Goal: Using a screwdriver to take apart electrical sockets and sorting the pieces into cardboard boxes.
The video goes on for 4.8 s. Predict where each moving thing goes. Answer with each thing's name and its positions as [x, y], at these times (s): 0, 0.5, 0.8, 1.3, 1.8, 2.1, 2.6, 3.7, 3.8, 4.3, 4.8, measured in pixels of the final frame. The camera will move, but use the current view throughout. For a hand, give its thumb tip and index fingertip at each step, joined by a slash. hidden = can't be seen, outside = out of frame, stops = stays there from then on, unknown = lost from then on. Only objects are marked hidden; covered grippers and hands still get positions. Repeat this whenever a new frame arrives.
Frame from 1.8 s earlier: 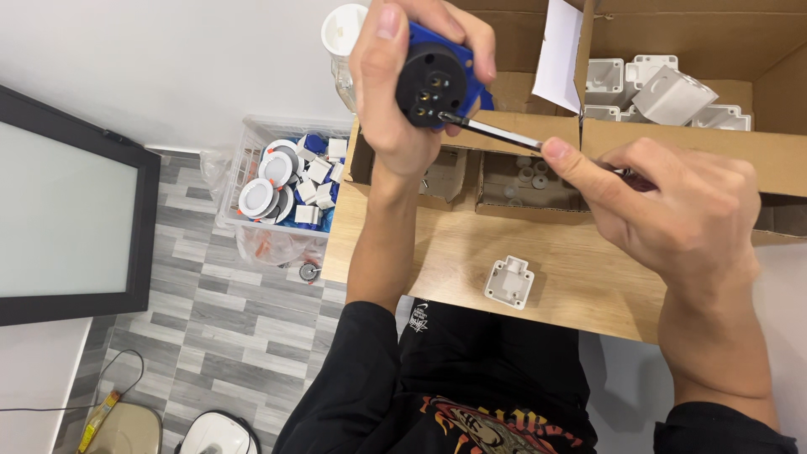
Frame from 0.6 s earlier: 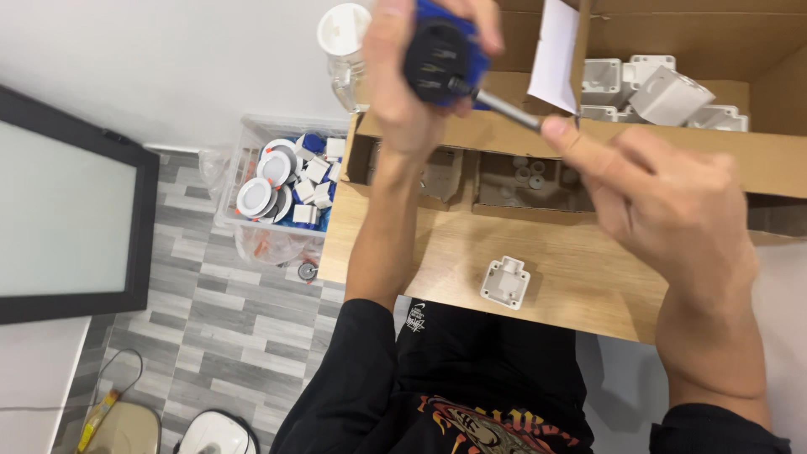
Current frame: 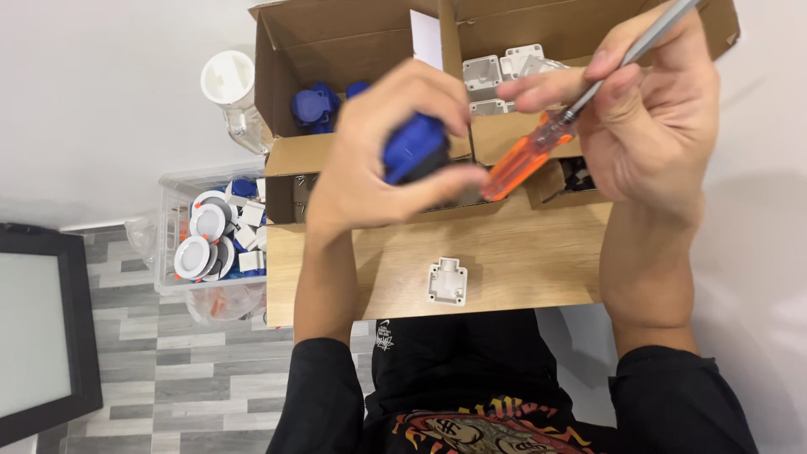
orange-handled screwdriver: [574, 111] [573, 99] [598, 91] [567, 139] [552, 150] [559, 148] [527, 151] [528, 158] [526, 161] [532, 155] [570, 140]
blue socket with black terminal block: [416, 149] [446, 159] [455, 150] [436, 139] [472, 141] [479, 124] [460, 117] [451, 125] [447, 124] [443, 105] [466, 115]
left hand: [488, 176]/[461, 137] [514, 175]/[499, 141] [524, 168]/[505, 120] [495, 161]/[456, 79] [501, 156]/[487, 63] [467, 192]/[478, 44] [428, 93]/[491, 59] [375, 90]/[500, 66] [378, 81]/[496, 57] [416, 111]/[469, 30] [461, 128]/[475, 74]
right hand: [623, 73]/[606, 65] [625, 75]/[598, 69] [672, 40]/[634, 45] [499, 152]/[518, 98] [454, 179]/[488, 76] [456, 150]/[504, 66] [434, 143]/[477, 70] [465, 175]/[476, 80] [446, 177]/[477, 77] [447, 152]/[478, 61] [508, 108]/[502, 68]

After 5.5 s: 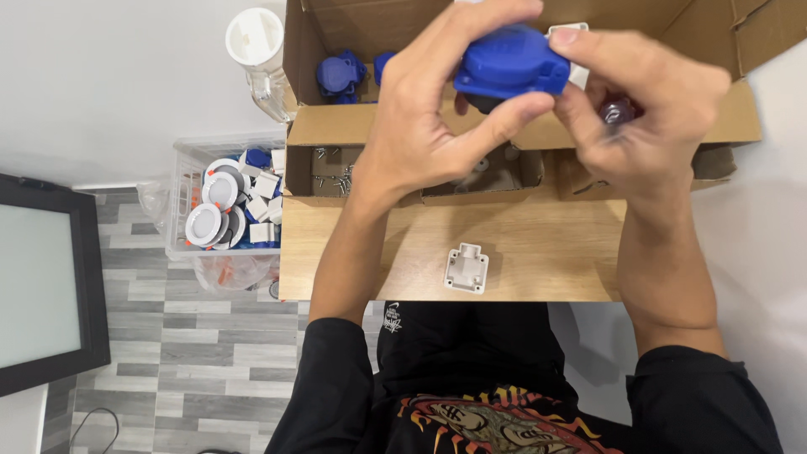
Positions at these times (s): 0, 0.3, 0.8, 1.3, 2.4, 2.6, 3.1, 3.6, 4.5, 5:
orange-handled screwdriver: [614, 113] [619, 128] [623, 116] [517, 204] [513, 176] [591, 144] [656, 150] [707, 119] [679, 133] [673, 123]
blue socket with black terminal block: [511, 67] [506, 79] [511, 61] [384, 26] [396, 77] stops
empty white socket housing: [467, 269] [467, 269] [467, 269] [467, 269] [449, 172] [504, 114] [540, 87] [541, 88] [570, 95] [574, 89]
left hand: [545, 104]/[530, 15] [536, 100]/[529, 23] [517, 81]/[523, 13] [408, 33]/outside [446, 56]/[424, 34] [502, 133]/[502, 51] [530, 151]/[537, 1] [546, 160]/[543, 3] [569, 157]/[579, 31] [552, 160]/[568, 28]
right hand: [553, 70]/[563, 43] [543, 106]/[568, 26] [545, 68]/[567, 65] [485, 233]/[484, 223] [474, 211]/[455, 147] [498, 154]/[523, 80] [535, 174]/[627, 16] [620, 91]/[625, 17] [566, 132]/[587, 70] [555, 133]/[576, 63]

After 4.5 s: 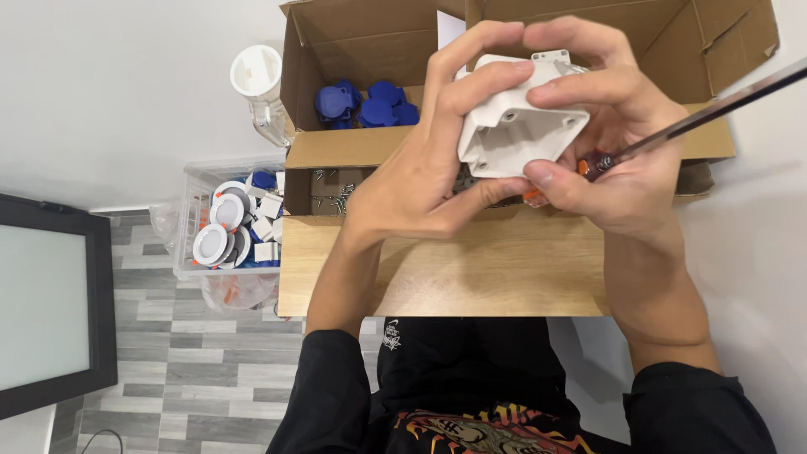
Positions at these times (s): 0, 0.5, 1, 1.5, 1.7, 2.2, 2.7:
orange-handled screwdriver: [624, 154] [619, 145] [635, 120] [615, 143] [593, 154] [571, 150] [591, 143]
empty white socket housing: [520, 122] [525, 117] [499, 109] [515, 103] [503, 112] [510, 110] [500, 106]
left hand: [526, 177]/[522, 68] [510, 180]/[515, 64] [485, 134]/[486, 92] [475, 161]/[470, 28] [492, 146]/[492, 49] [467, 138]/[512, 78] [504, 164]/[490, 33]
right hand: [526, 154]/[539, 99] [517, 155]/[529, 93] [568, 103]/[568, 42] [492, 139]/[545, 49] [480, 146]/[517, 74] [490, 157]/[527, 36] [499, 123]/[531, 64]

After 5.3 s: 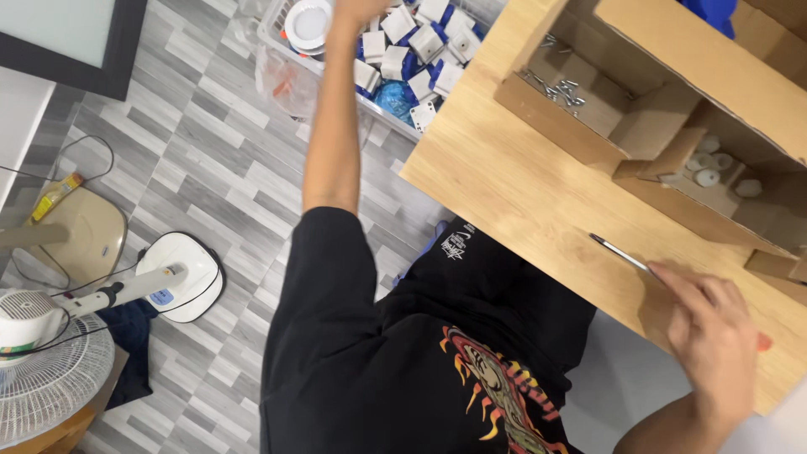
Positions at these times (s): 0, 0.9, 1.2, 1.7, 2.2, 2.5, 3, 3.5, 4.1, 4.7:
orange-handled screwdriver: [675, 285] [709, 292] [716, 296] [724, 300] [742, 302] stops
assembled white and blue socket: [364, 78] [361, 46] [364, 56] [539, 246] [645, 267] [653, 273] [660, 281] [665, 283] [683, 293] [683, 299]
round white rubber grommet: hidden hidden hidden hidden [622, 256] [629, 264] [635, 278] [641, 278] hidden hidden
right hand: [692, 296]/[656, 270] [706, 283]/[691, 272] [715, 296]/[700, 277] [704, 286]/[715, 283] [605, 277]/[653, 247] [612, 283]/[654, 256] [623, 290]/[662, 266] [630, 291]/[672, 269] [636, 290]/[677, 270] [628, 293]/[674, 273]

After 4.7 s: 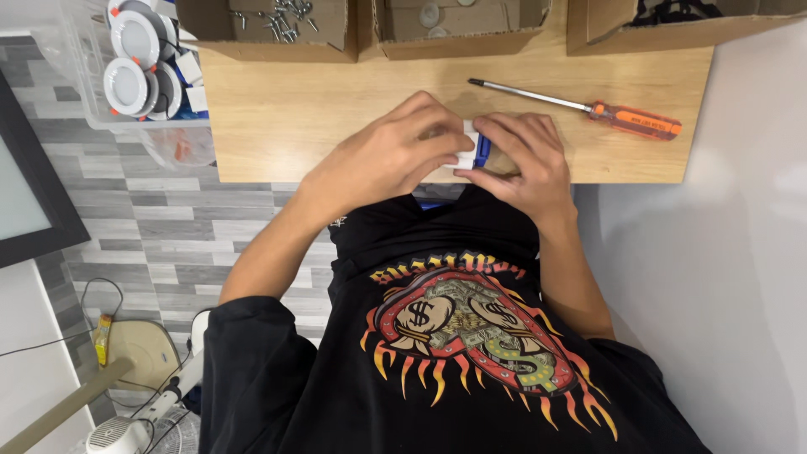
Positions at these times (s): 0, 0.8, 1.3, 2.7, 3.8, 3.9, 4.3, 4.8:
orange-handled screwdriver: [580, 107] [580, 107] [580, 107] [570, 152] [554, 153] stops
assembled white and blue socket: [465, 146] [458, 146] [457, 147] [413, 119] stops
left hand: [460, 155]/[464, 150] [423, 53]/[405, 45] [454, 36]/[472, 22] [443, 139]/[436, 110] stops
right hand: [455, 165]/[476, 120] [454, 168]/[479, 127] [456, 169]/[477, 127] [634, 159]/[647, 151] [594, 168]/[609, 154] [592, 168]/[606, 168] [616, 144]/[605, 148] [621, 138]/[601, 138]

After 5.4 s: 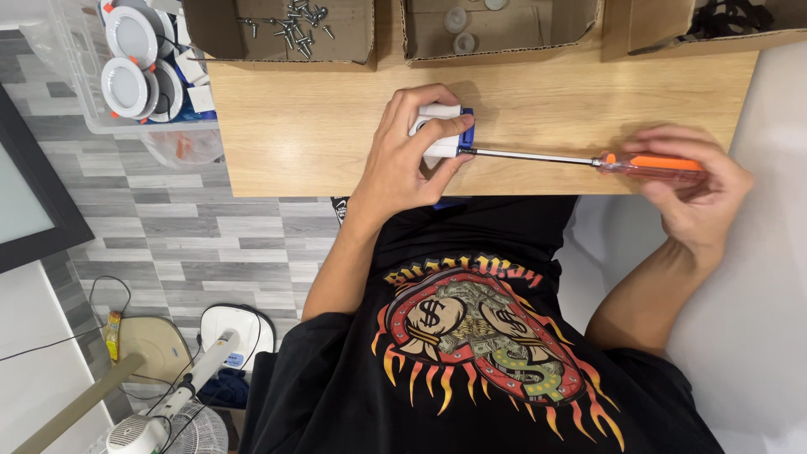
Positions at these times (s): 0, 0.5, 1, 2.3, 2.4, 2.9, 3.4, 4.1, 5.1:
left hand: [474, 149]/[469, 121] [473, 149]/[469, 121] [472, 149]/[467, 121] [459, 152]/[466, 120] [457, 152]/[466, 120] [455, 152]/[465, 119] [456, 152]/[466, 119] [458, 152]/[466, 118] [466, 149]/[470, 126]
right hand: [643, 174]/[656, 145] [633, 173]/[654, 159] [636, 171]/[654, 153] [635, 178]/[653, 163] [626, 183]/[654, 167] [644, 176]/[655, 161] [661, 155]/[646, 150] [652, 165]/[656, 155] [661, 191]/[673, 174]

